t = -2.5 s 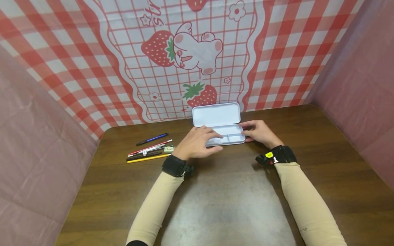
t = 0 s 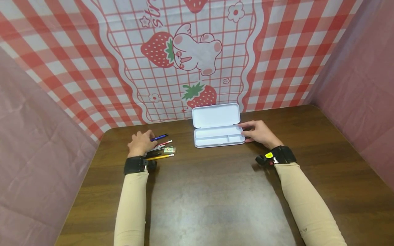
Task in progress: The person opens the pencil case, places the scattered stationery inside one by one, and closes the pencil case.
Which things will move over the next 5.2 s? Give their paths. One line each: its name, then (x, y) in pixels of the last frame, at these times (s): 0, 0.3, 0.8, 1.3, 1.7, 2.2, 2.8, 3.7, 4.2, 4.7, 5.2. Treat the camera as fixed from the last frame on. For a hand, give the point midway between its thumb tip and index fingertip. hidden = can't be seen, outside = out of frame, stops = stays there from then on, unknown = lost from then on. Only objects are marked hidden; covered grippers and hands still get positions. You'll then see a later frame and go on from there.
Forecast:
blue pen: (153, 139) (154, 140) (154, 140) (159, 136) (167, 133) (178, 129) (185, 130) (189, 130) (196, 130) (203, 131) (212, 129)
left hand: (159, 140) (160, 141) (160, 140) (164, 136) (173, 133) (184, 130) (190, 130) (195, 130) (200, 130) (208, 131) (217, 128)

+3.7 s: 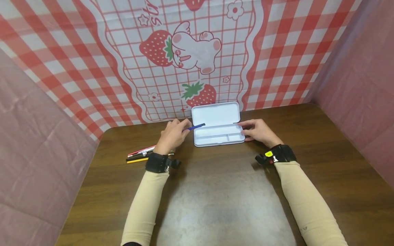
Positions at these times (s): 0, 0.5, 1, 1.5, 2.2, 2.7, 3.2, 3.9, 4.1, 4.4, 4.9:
blue pen: (188, 129) (195, 129) (203, 130) (212, 128) (218, 126) (218, 131) stops
left hand: (194, 129) (200, 129) (208, 130) (216, 128) (223, 125) (223, 130) (224, 131) (223, 133) (223, 133) (223, 133) (228, 129)

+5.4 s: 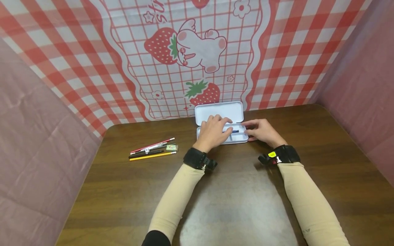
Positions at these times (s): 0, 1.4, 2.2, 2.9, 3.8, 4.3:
left hand: (235, 125) (217, 129) (203, 130) (180, 131) (157, 137) (156, 141)

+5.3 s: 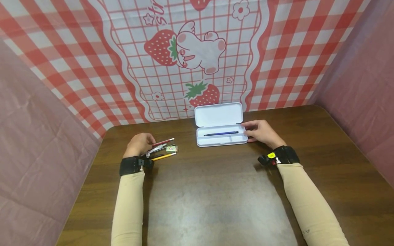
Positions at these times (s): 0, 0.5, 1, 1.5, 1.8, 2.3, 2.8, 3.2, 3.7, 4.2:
red and white striped pencil: (153, 145) (152, 145) (152, 145) (151, 139) (150, 132) (152, 134) (153, 129) (158, 128) (165, 128) (175, 126)
left hand: (157, 145) (157, 145) (156, 144) (155, 137) (154, 132) (157, 132) (158, 127) (163, 126) (171, 126) (180, 125)

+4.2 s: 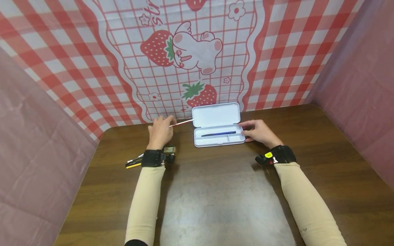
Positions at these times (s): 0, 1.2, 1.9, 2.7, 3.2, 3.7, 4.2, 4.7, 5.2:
red and white striped pencil: (170, 126) (200, 125) (210, 126) (215, 129) (217, 131) stops
left hand: (178, 125) (204, 125) (215, 124) (219, 128) (220, 129) (220, 130) (222, 130) (222, 128) (221, 124)

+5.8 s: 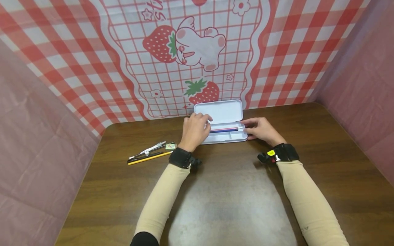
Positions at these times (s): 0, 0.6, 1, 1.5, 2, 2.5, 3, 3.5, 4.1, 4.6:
left hand: (213, 122) (205, 126) (200, 128) (192, 129) (181, 128) (173, 128) (163, 134) (158, 143) (158, 148) (157, 147)

